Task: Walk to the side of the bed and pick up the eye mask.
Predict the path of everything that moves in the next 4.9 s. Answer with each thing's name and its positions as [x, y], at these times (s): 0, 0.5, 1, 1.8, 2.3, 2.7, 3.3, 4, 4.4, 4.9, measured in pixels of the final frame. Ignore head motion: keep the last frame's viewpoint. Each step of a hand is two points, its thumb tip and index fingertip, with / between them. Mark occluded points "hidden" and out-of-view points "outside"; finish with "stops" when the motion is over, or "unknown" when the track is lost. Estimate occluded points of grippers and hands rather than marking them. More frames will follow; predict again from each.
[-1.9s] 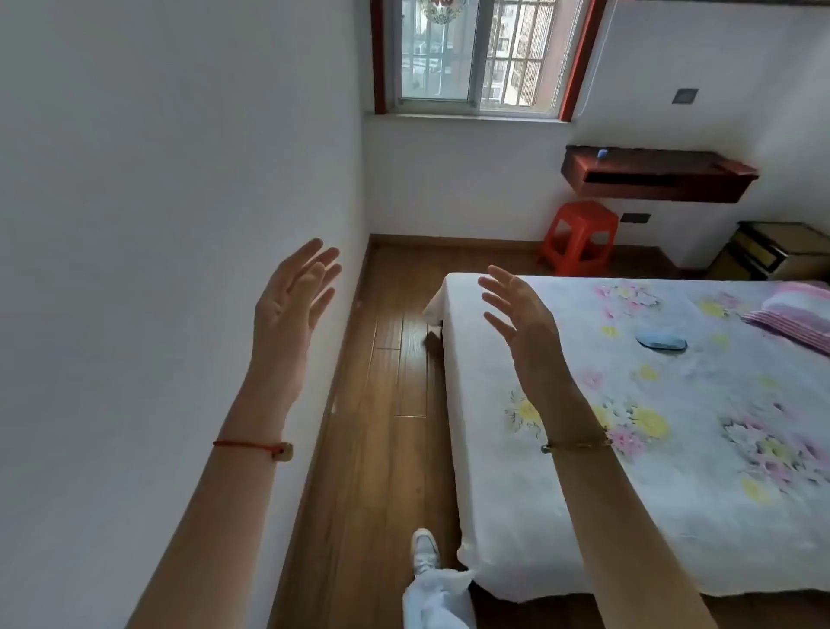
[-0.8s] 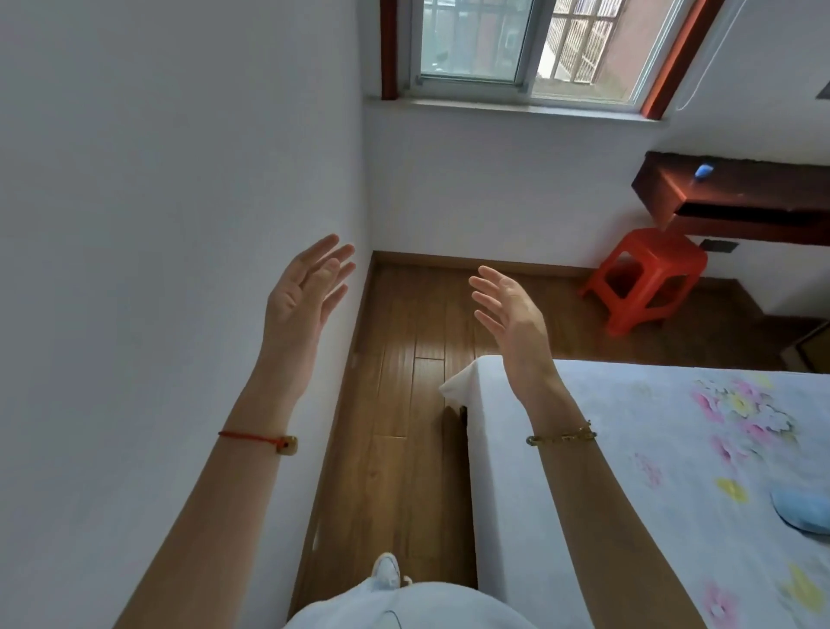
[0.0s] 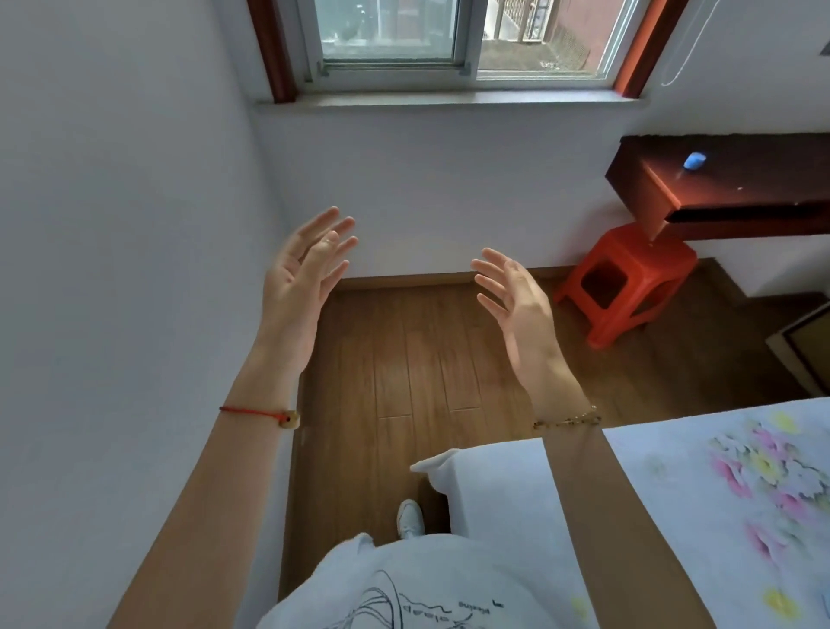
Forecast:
left hand: [334, 235]/[340, 211] [423, 123]/[427, 119] [517, 90]/[527, 93] [754, 140]/[764, 150] outside outside outside outside outside outside
right hand: [508, 263]/[482, 252] [540, 175]/[524, 169] [600, 154]/[594, 152] [817, 217]/[809, 220] outside outside outside outside outside outside

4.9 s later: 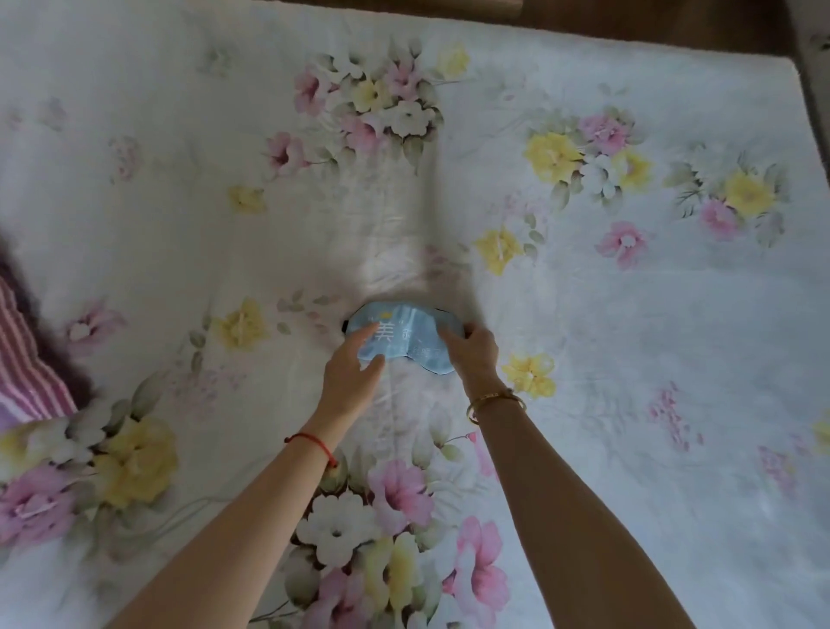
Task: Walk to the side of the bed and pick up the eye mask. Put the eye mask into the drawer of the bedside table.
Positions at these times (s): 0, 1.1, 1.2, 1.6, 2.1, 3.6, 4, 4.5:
light blue eye mask: [405, 335] [354, 443] [352, 440] [357, 438] [293, 412] hidden hidden hidden
left hand: [380, 354]/[376, 324] [346, 436]/[328, 434] [342, 437]/[325, 433] [340, 451]/[324, 431] [253, 438]/[258, 410] unknown
right hand: [440, 325]/[448, 338] [392, 452]/[387, 432] [364, 463]/[368, 434] [373, 442]/[383, 423] [301, 420]/[309, 411] unknown

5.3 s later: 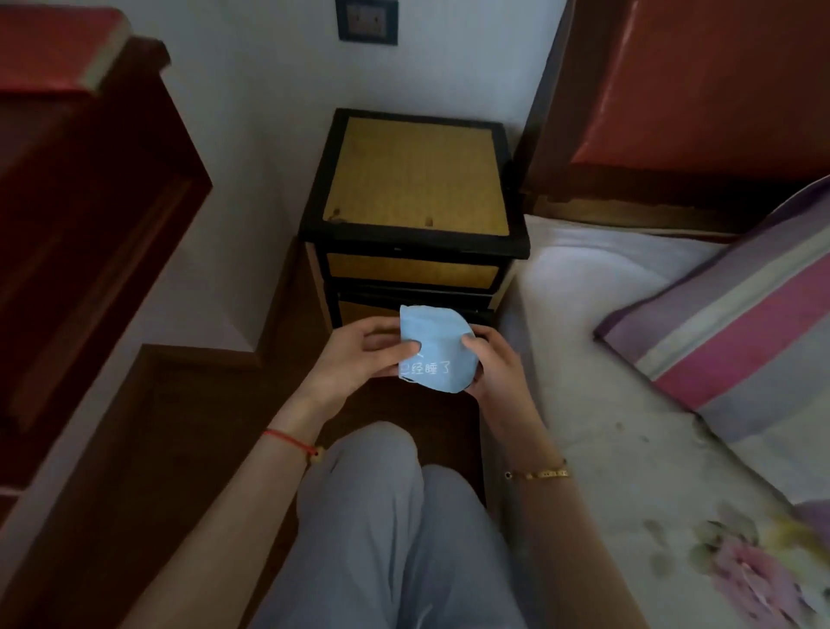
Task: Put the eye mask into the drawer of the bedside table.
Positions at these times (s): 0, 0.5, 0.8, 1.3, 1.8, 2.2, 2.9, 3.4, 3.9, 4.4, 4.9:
light blue eye mask: [437, 348] [446, 362] [444, 366] [452, 380] [452, 388] [453, 393] [459, 370] [456, 309] [432, 273] [417, 280] [414, 287]
yellow drawer with black trim: [411, 272] [411, 272] [411, 273] [409, 289] [408, 307] [407, 311] [407, 318] [408, 335] stops
left hand: [416, 350]/[410, 324] [397, 291]/[397, 292] [402, 276]/[402, 283] [390, 293]/[395, 305] [385, 303]/[396, 321] [386, 305]/[397, 322] [387, 311]/[394, 328] [392, 320]/[405, 345] [409, 274]/[402, 269] [392, 276]/[390, 272] [392, 268]/[390, 254]
right hand: [461, 336]/[457, 328] [465, 354]/[461, 346] [464, 359]/[458, 352] [473, 372]/[467, 363] [474, 379]/[470, 372] [476, 380]/[472, 372] [484, 358]/[483, 351] [481, 297]/[480, 291] [452, 259]/[450, 260] [430, 275]/[439, 274] [441, 271]/[453, 264]

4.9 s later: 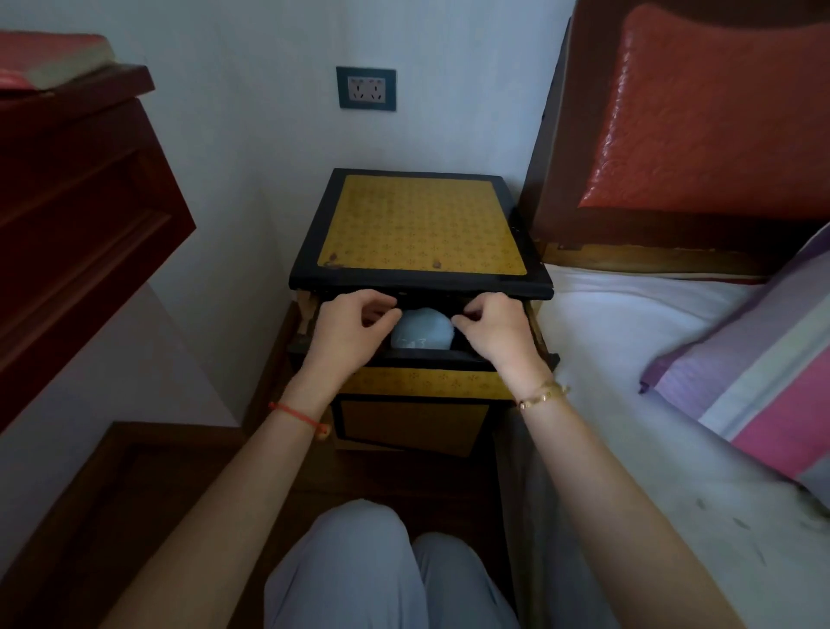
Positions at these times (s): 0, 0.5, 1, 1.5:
yellow drawer with black trim: [423, 383] [426, 387] [425, 333] [423, 320]
left hand: [396, 309]/[394, 295] [397, 379]/[395, 374] [400, 358]/[398, 313] [390, 326]/[396, 293]
right hand: [454, 314]/[466, 308] [476, 368]/[478, 374] [463, 339]/[465, 312] [464, 325]/[465, 298]

